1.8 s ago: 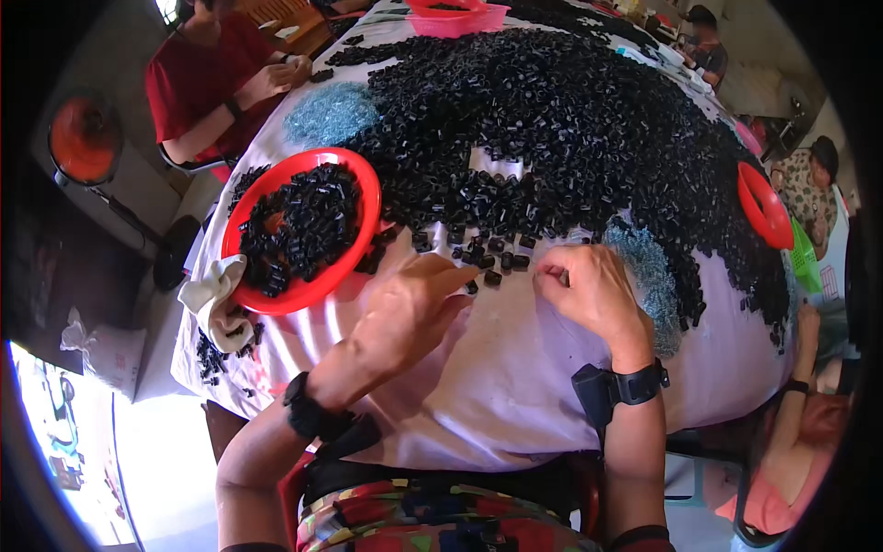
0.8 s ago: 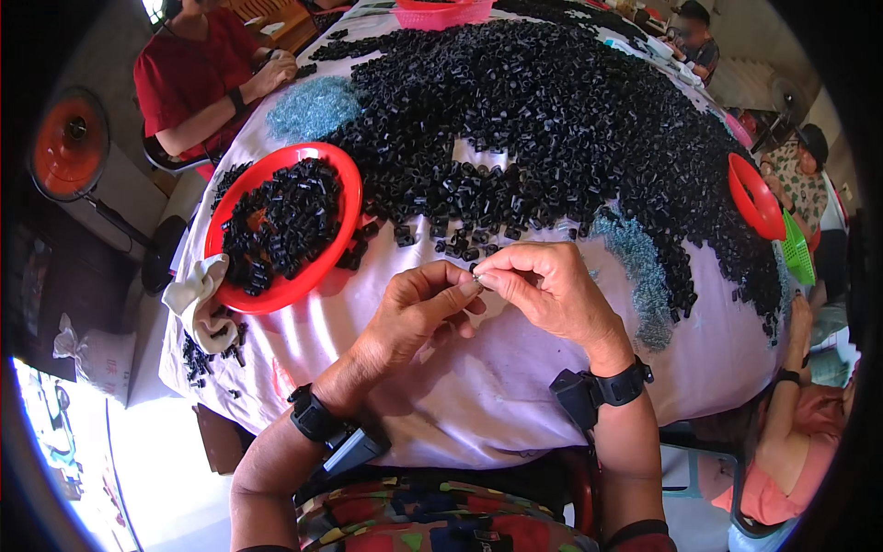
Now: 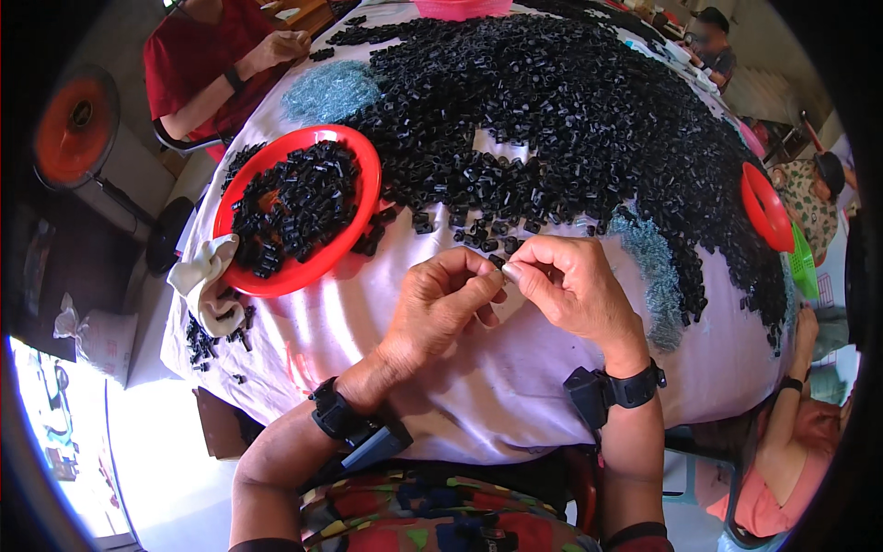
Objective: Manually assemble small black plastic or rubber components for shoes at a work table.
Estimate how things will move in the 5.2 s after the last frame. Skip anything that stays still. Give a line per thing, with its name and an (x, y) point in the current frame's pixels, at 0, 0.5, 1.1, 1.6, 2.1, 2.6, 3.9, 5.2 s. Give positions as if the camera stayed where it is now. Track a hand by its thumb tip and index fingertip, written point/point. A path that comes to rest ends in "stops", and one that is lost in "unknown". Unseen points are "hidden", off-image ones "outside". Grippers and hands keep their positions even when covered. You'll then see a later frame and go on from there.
tiny metal spring: (502, 270) (498, 276) (492, 283) (496, 264) (491, 270) (484, 276) hidden (495, 263)
left hand: (494, 276)/(493, 278) (488, 276)/(488, 300) (473, 266)/(473, 307) (490, 261)/(496, 290) (487, 261)/(500, 282) (474, 254)/(474, 301) (465, 239)/(477, 272) (462, 250)/(485, 251)
right hand: (512, 267)/(515, 274) (502, 282)/(517, 289) (505, 279)/(510, 279) (504, 259)/(511, 264) (507, 264)/(510, 274) (491, 278)/(498, 287) (544, 262)/(549, 250) (504, 265)/(504, 260)

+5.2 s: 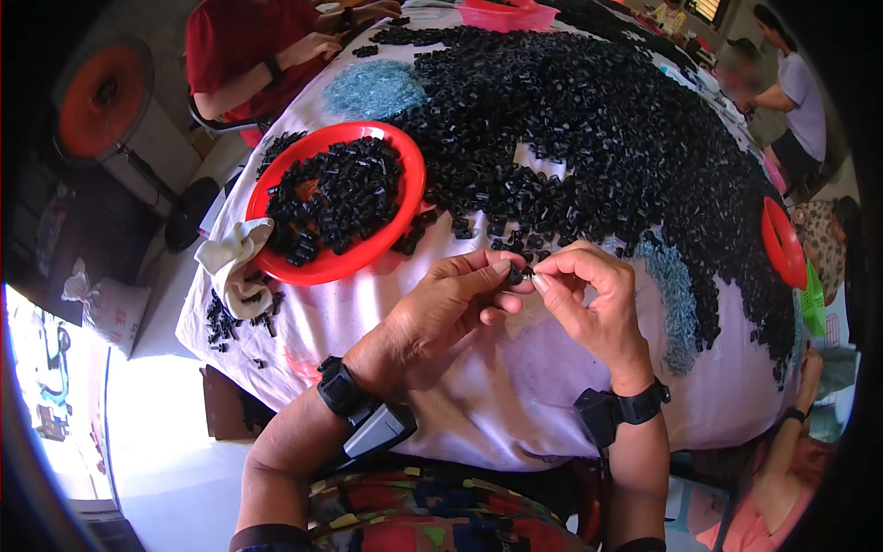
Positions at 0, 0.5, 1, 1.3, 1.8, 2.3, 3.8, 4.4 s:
small black plastic clip piece: (515, 275) (520, 273) (526, 275) (525, 277) (484, 287) (481, 295) (483, 283) (483, 284)
small black plastic clip piece: hidden hidden hidden hidden hidden (524, 279) (499, 276) (494, 278)
left hand: (499, 259)/(520, 262) (502, 260)/(519, 263) (522, 286)/(529, 268) (521, 289)/(524, 272) (485, 290)/(485, 286) (482, 303)/(483, 297) (483, 287)/(486, 281) (481, 288)/(487, 283)
right hand: (540, 277)/(540, 272) (540, 278)/(543, 268) (542, 275)/(541, 265) (542, 279)/(534, 266) (546, 285)/(540, 275) (540, 249)/(532, 238) (509, 284)/(497, 263) (504, 287)/(493, 269)

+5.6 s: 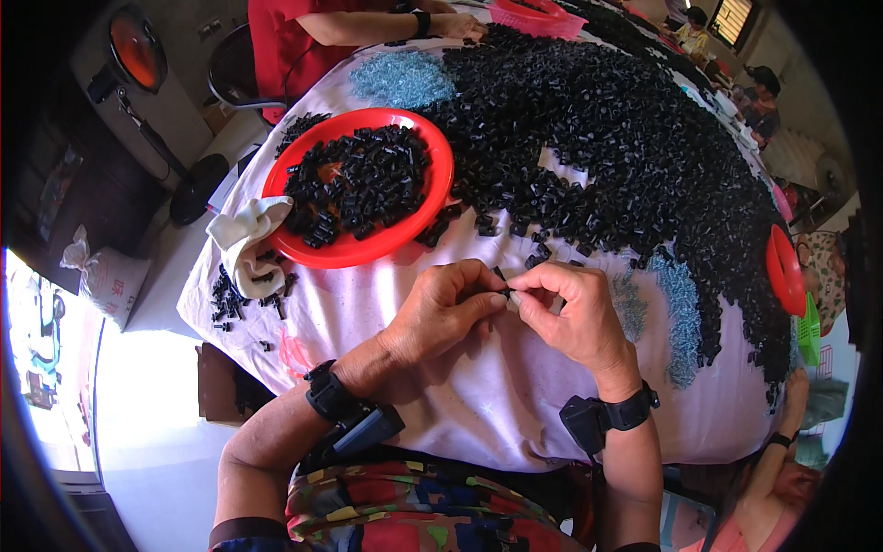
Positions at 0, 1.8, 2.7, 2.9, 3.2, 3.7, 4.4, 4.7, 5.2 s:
left hand: (503, 300)/(501, 299) (505, 270)/(518, 288) (509, 282)/(529, 301) (510, 285)/(525, 302) (507, 284)/(520, 291) (501, 288)/(503, 290) (501, 286)/(506, 286) (501, 288)/(502, 290) (498, 293)/(499, 288)
right hand: (519, 294)/(519, 286) (498, 300)/(502, 251) (511, 302)/(509, 266) (511, 301)/(510, 266) (521, 291)/(510, 264) (524, 285)/(511, 271) (525, 283)/(516, 267) (523, 285)/(517, 274) (518, 286)/(515, 279)

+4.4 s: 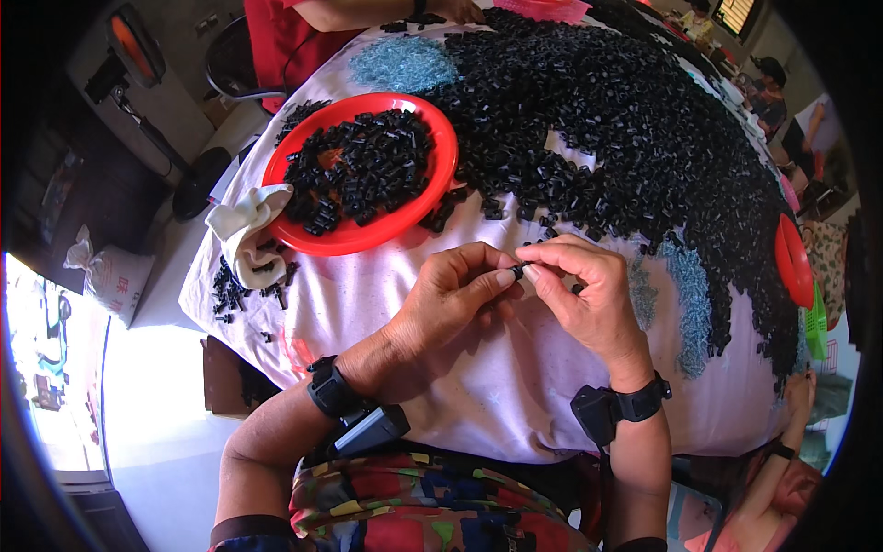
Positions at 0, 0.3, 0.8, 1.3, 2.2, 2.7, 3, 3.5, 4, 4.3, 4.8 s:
left hand: (508, 271)/(513, 272) (508, 274)/(509, 276) (504, 279)/(505, 274) (511, 266)/(515, 271) (514, 262)/(530, 287) (519, 267)/(530, 294) (523, 265)/(532, 291) (514, 266)/(530, 287) (508, 265)/(530, 288) (503, 255)/(529, 271) (509, 267)/(523, 273)
right hand: (532, 268)/(523, 252) (531, 270)/(524, 259) (526, 272)/(522, 264) (516, 289)/(513, 252) (519, 283)/(520, 248) (516, 290)/(519, 258) (519, 288)/(518, 254) (512, 289)/(512, 248) (515, 288)/(513, 255) (515, 280)/(519, 245) (511, 288)/(514, 235)

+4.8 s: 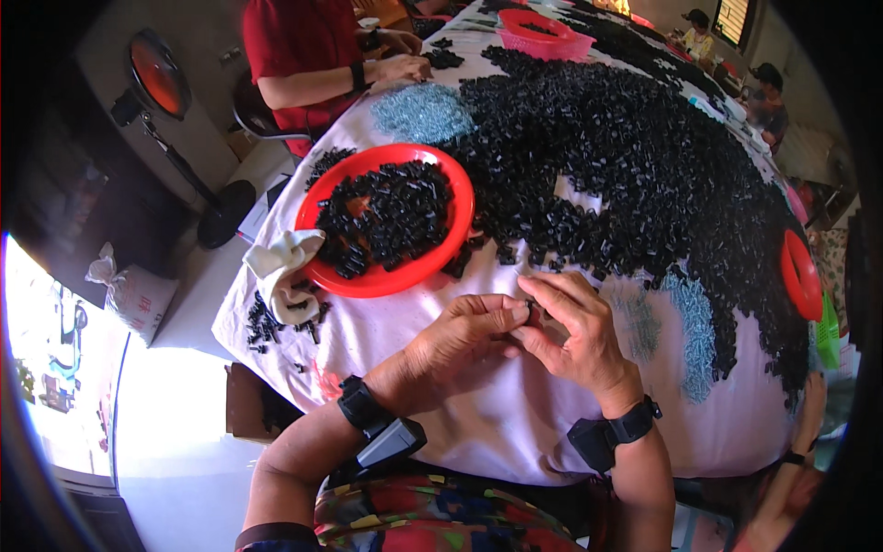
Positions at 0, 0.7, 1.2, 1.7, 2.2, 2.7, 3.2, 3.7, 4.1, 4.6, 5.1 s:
right hand: (523, 326)/(524, 279) (518, 330)/(517, 291) (519, 330)/(516, 291) (530, 321)/(522, 287) (538, 317)/(531, 281) (526, 318)/(527, 283) (531, 321)/(532, 285) (526, 325)/(530, 287) (531, 324)/(532, 289) (552, 297)/(551, 278) (604, 273)/(610, 256)

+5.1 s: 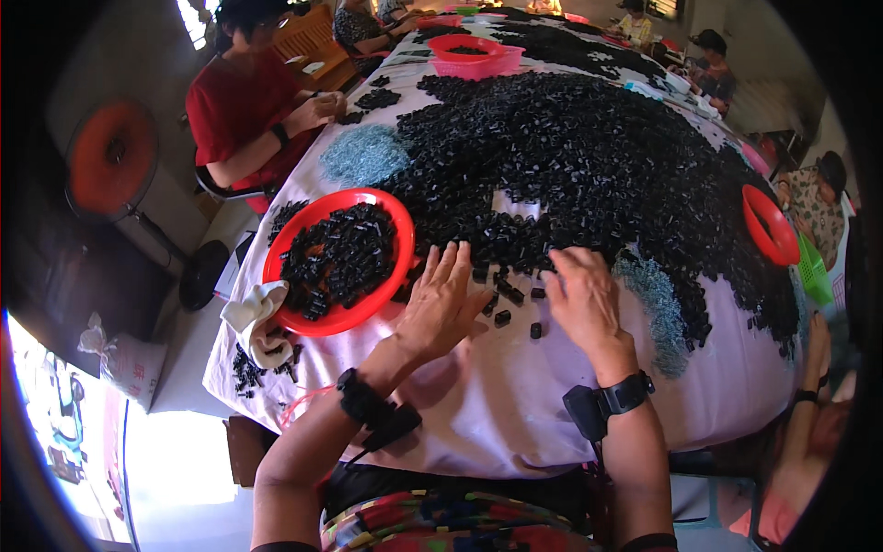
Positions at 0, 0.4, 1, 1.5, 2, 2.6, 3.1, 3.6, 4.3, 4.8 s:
left hand: (487, 295)/(464, 243) (496, 369)/(489, 298) (460, 406)/(433, 318) (477, 331)/(484, 299) (502, 316)/(502, 313) (472, 301)/(481, 327) (477, 303)/(485, 312) (478, 336)/(482, 317) (474, 324)/(480, 315) (476, 324)/(485, 317)
right hand: (551, 272)/(555, 255) (556, 268)/(562, 271) (567, 299)/(573, 295) (554, 291)/(550, 287) (517, 312)/(512, 310) (567, 288)/(566, 281) (507, 306)/(506, 299) (516, 296)/(516, 293) (502, 316)/(499, 311) (499, 320)/(486, 311)

